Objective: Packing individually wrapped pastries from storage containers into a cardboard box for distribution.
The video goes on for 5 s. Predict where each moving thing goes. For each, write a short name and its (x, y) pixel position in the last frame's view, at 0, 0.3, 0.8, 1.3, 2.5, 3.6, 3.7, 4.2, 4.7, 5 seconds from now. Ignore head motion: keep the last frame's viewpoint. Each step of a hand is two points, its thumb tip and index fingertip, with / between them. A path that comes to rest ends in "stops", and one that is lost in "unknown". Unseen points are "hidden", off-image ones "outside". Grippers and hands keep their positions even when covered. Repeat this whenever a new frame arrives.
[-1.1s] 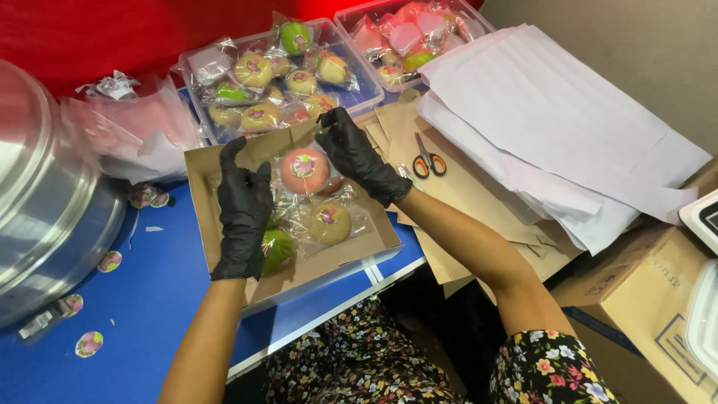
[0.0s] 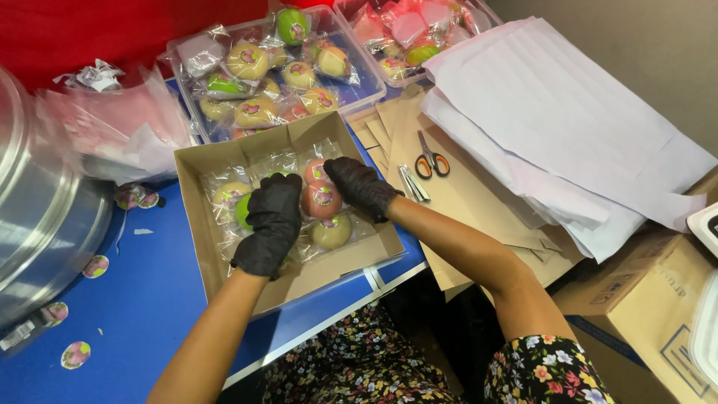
wrapped tan pastry: (320, 102) (320, 102) (320, 102) (320, 102) (291, 184) (309, 263) (310, 266) stops
wrapped pale yellow pastry: (331, 61) (331, 61) (331, 61) (331, 61) (331, 61) (331, 61) (331, 61) (331, 61) (321, 57) (283, 67)
left hand: (290, 200)/(288, 189) (326, 219)/(319, 189) (318, 251)/(314, 213) (268, 173)/(262, 153) (247, 180)/(249, 177) (282, 241)/(267, 227) (281, 246)/(271, 225) (279, 172)/(281, 153) (292, 154)/(296, 133) (245, 94)/(242, 78)
right hand: (327, 160)/(345, 169) (317, 183)/(327, 180) (318, 214)/(318, 206) (328, 91)/(327, 82) (303, 182)/(293, 145) (313, 251)/(312, 230) (311, 253)/(308, 229) (340, 93)/(343, 80) (332, 89)/(313, 40) (309, 117)/(277, 62)

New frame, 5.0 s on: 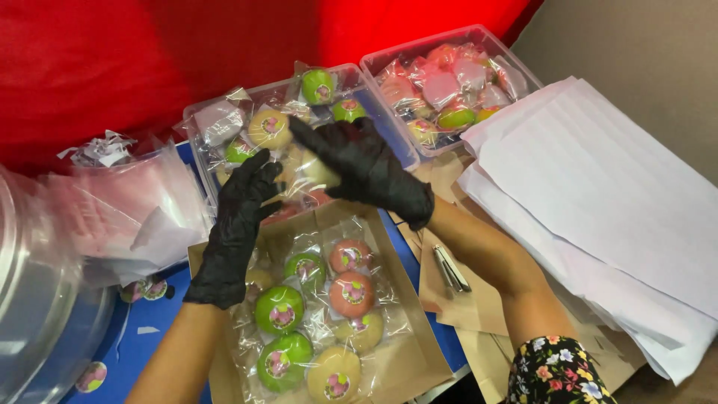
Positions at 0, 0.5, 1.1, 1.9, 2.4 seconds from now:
wrapped pale yellow pastry: (316, 168) (319, 260) (317, 347) (299, 367) (315, 342)
left hand: (266, 174)/(262, 150) (265, 251)/(265, 233) (321, 311)/(290, 285) (285, 383)/(277, 355) (303, 361)/(304, 346)
right hand: (333, 191)/(303, 140) (353, 214)/(340, 191) (356, 276)/(346, 270) (274, 317)/(268, 296) (282, 295)/(291, 294)

